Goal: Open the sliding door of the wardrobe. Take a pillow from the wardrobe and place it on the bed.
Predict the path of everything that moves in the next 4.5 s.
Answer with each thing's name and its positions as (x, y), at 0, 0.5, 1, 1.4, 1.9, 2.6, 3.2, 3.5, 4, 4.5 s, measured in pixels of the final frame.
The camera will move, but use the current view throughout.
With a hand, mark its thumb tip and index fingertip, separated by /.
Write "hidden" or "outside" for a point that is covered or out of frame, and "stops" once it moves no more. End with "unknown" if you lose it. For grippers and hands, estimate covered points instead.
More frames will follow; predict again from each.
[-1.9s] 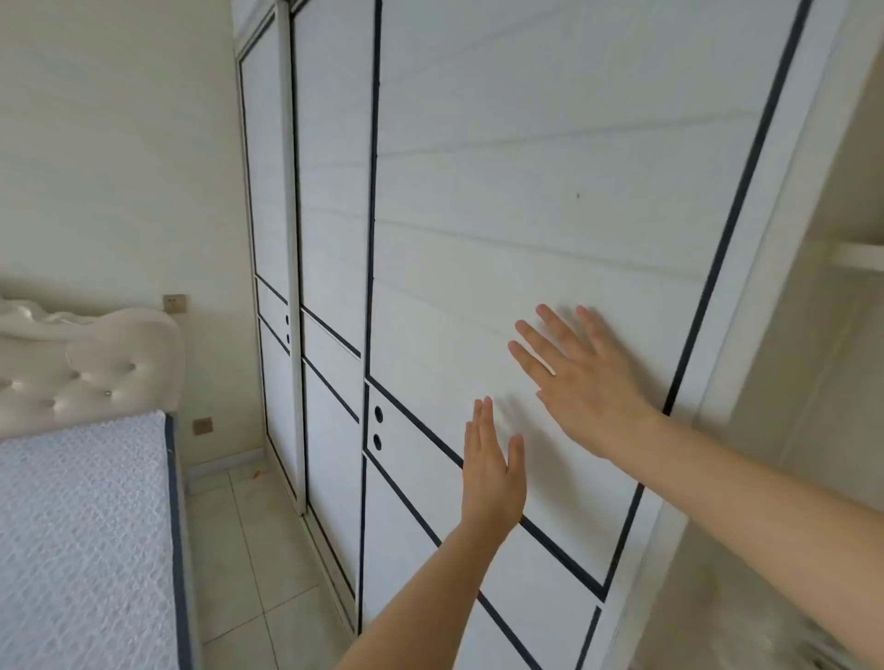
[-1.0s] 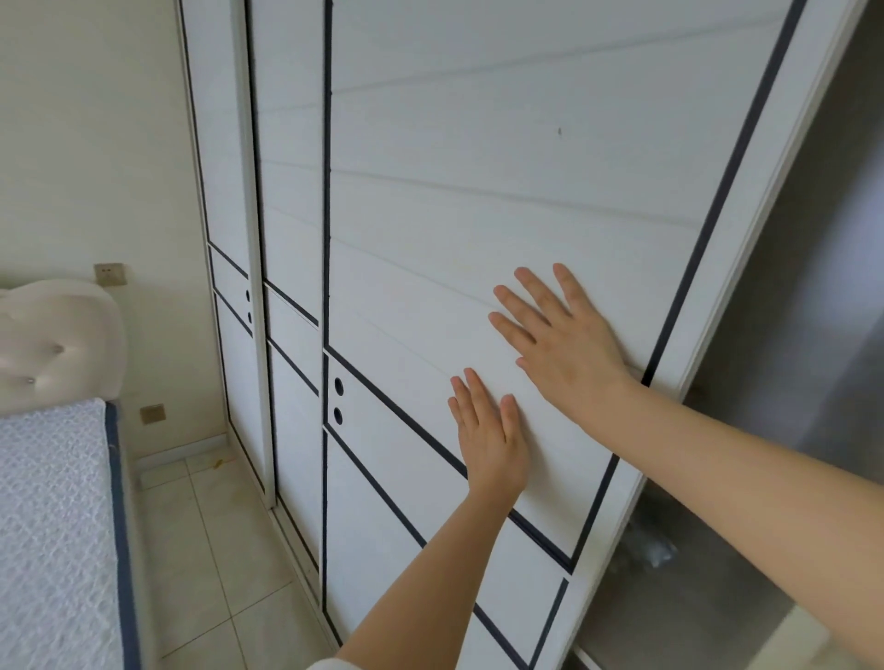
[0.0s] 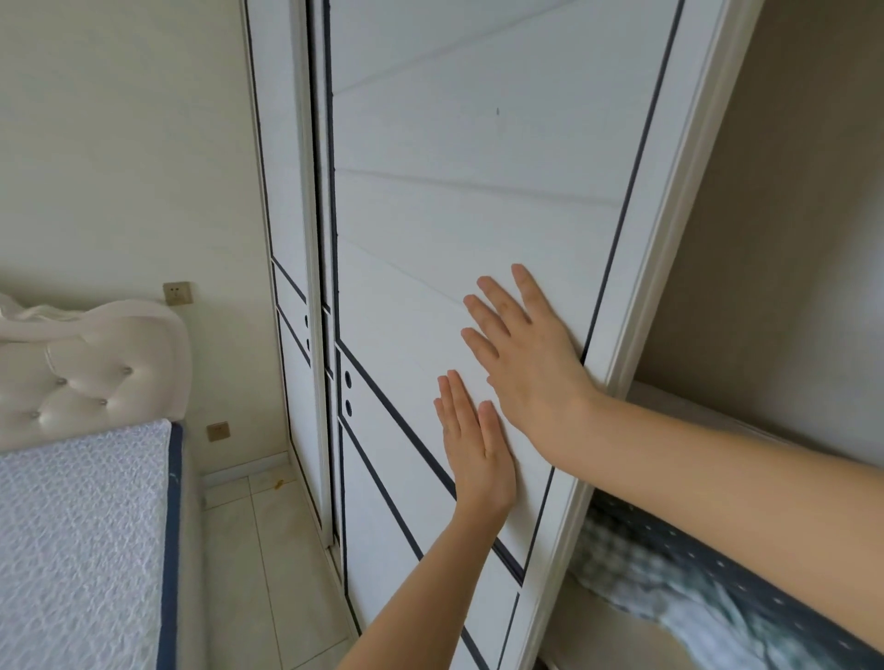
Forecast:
white sliding wardrobe door with black trim: (463, 256) (400, 230) (379, 221) (375, 223) (390, 269) stops
gray pillow with blue quilted panel: (718, 435) (718, 435) (718, 435) (718, 435) (718, 435) (718, 435) (659, 513) (663, 513) (690, 515) (681, 412)
left hand: (483, 404)/(451, 372) (412, 347)/(393, 330) (391, 329)/(374, 315) (391, 330)/(376, 316) (392, 367)/(404, 343) (601, 473)/(550, 453) (629, 470)/(568, 431) (628, 475)/(547, 438) (659, 472)/(574, 435) (734, 392)/(636, 341)
right hand: (480, 381)/(453, 313) (415, 325)/(394, 278) (390, 309)/(372, 268) (373, 303)/(367, 261) (475, 347)/(470, 326) (702, 454)/(703, 440) (679, 415)/(704, 413) (683, 403)/(713, 408) (736, 391)/(781, 403) outside

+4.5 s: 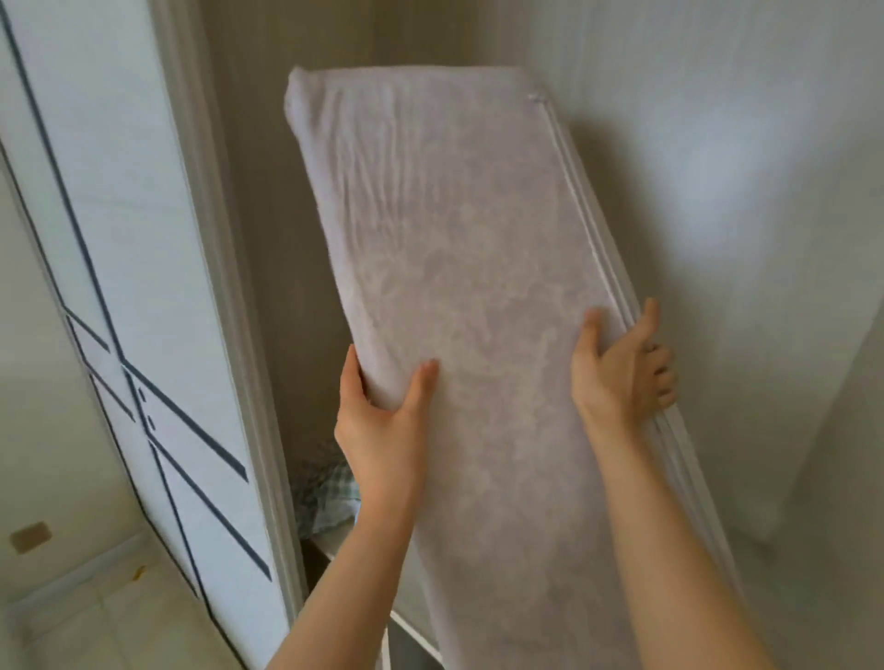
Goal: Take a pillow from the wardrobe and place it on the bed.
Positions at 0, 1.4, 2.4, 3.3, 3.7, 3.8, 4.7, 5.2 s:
gray pillow with blue quilted panel: (497, 380) outside outside outside outside outside outside outside
right hand: (598, 316)/(658, 307) outside outside outside outside outside outside outside

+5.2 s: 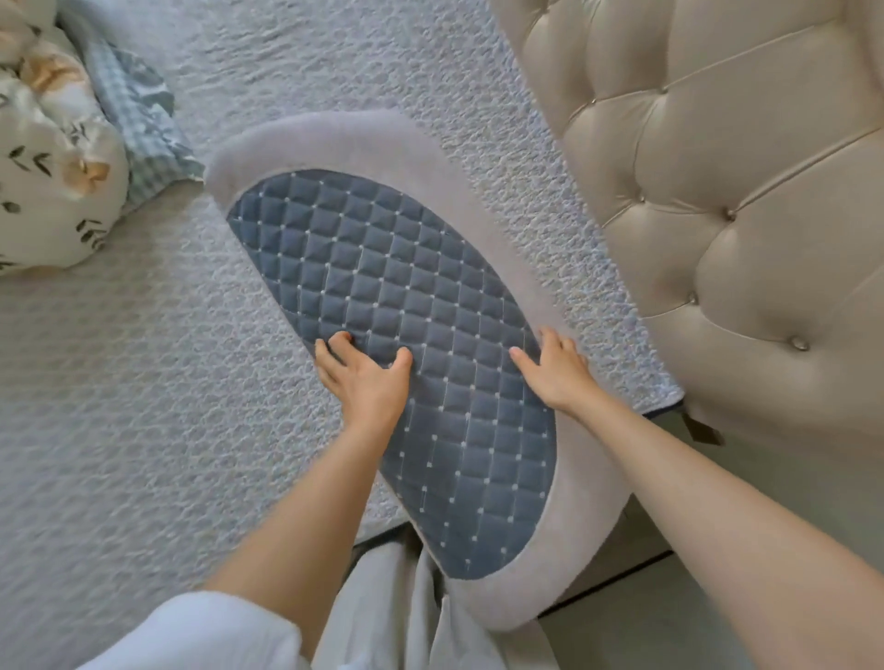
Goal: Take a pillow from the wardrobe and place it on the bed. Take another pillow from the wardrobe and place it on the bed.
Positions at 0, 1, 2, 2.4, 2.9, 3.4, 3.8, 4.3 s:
gray pillow with blue quilted panel: (428, 352) (456, 323) (503, 230) (505, 224) (506, 223) (497, 226) (497, 226) hidden
left hand: (401, 350)/(350, 336) (423, 312)/(355, 322) (496, 287)/(425, 288) (493, 290)/(428, 285) (481, 302)/(435, 289) (349, 423)/(355, 412) outside outside
right hand: (515, 348)/(547, 330) (509, 293)/(537, 242) (523, 194)/(537, 152) (548, 203)/(596, 176) (554, 223)/(590, 182) (417, 356)/(416, 322) (194, 631)/(176, 583) outside

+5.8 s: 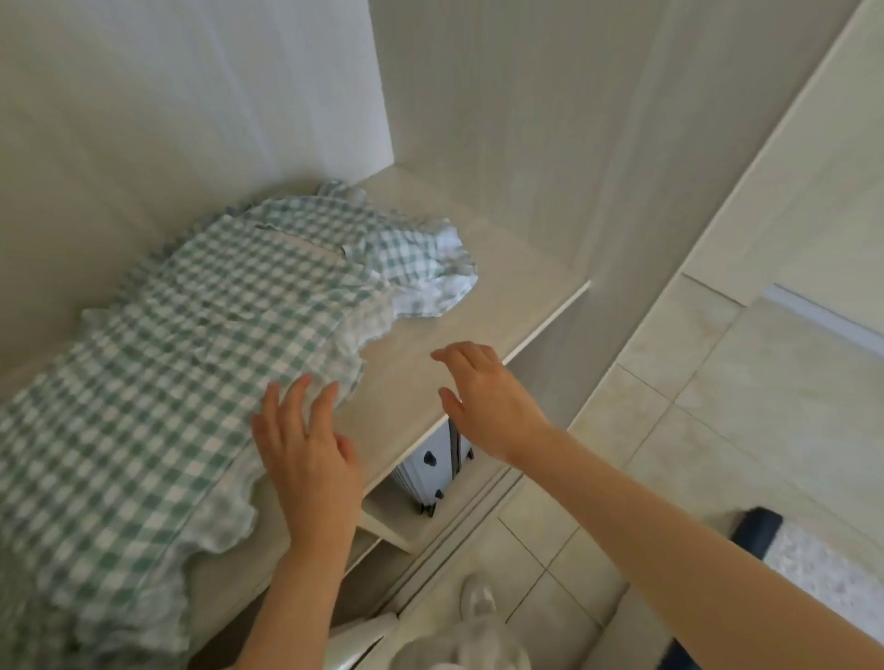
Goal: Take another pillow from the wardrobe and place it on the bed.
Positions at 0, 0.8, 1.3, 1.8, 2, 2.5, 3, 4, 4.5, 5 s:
floral pillow with green gingham back and ruffle: (207, 380) (207, 380) (224, 365) (251, 320) (297, 344) (337, 344) (373, 411) (438, 414) (392, 428) (213, 636)
left hand: (324, 447)/(329, 397) (291, 412)/(246, 358) (259, 390)/(262, 362) (162, 201)/(178, 203) (137, 164)/(133, 164) (241, 223)/(214, 207) (298, 351)/(270, 318) (428, 431)/(382, 517) (476, 407)/(394, 497) unknown
right hand: (444, 385)/(436, 348) (360, 320)/(313, 283) (371, 319)/(328, 287) (305, 170)/(271, 89) (303, 155)/(276, 132) (298, 185)/(300, 175) (359, 285)/(350, 272) (426, 311)/(419, 282) (440, 278)/(431, 280) (451, 352)/(419, 368)

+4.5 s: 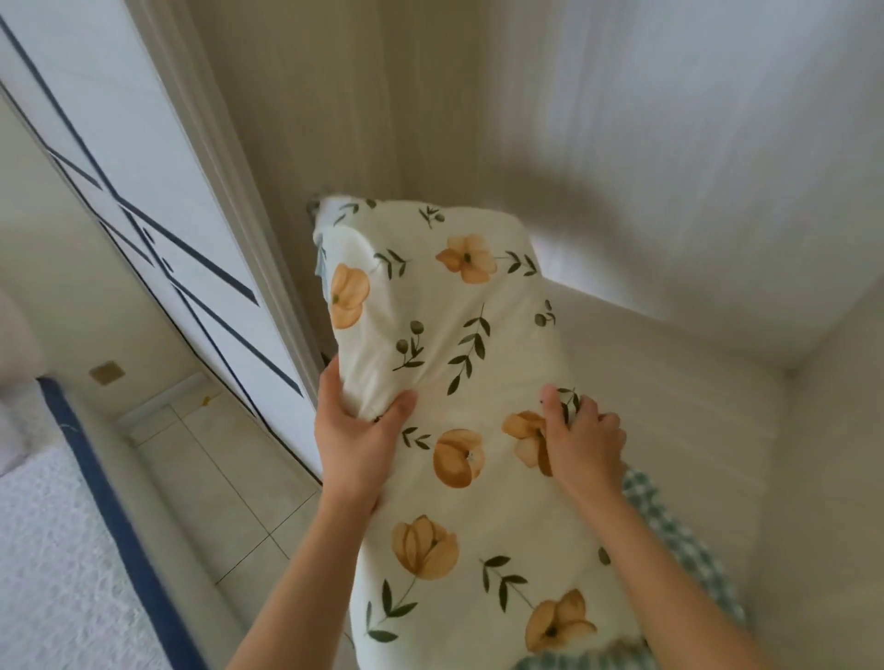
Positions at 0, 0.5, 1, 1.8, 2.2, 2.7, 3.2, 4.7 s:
floral pillow with green gingham back and ruffle: (470, 435) (316, 340) outside outside outside outside outside outside
left hand: (413, 393)/(354, 353) (183, 443)/(11, 389) outside outside outside outside outside outside
right hand: (553, 388)/(581, 403) (446, 371)/(443, 367) (30, 429)/(74, 357) outside outside/(8, 357) outside outside outside

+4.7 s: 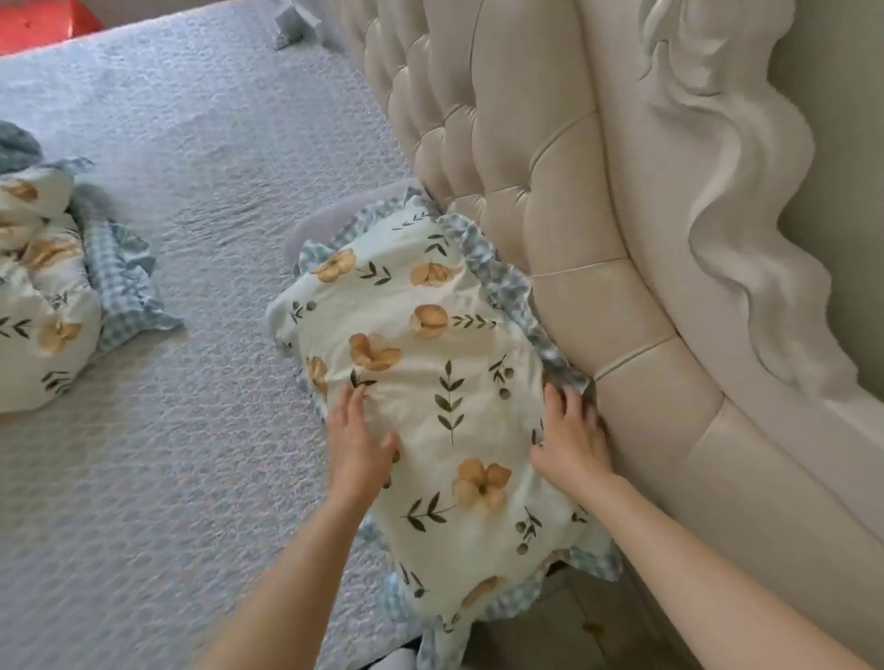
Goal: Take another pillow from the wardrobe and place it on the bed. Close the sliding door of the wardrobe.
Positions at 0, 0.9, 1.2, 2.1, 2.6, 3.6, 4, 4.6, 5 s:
floral pillow with green gingham back and ruffle: (442, 401) (448, 370) (455, 366) (440, 326) (440, 326) hidden hidden hidden hidden
left hand: (397, 431)/(358, 384) (379, 361)/(333, 359) (395, 385)/(341, 375) (289, 621)/(295, 603) outside unknown
right hand: (539, 440)/(552, 381) (481, 346)/(507, 294) (477, 361)/(493, 306) (396, 532)/(379, 483) outside unknown

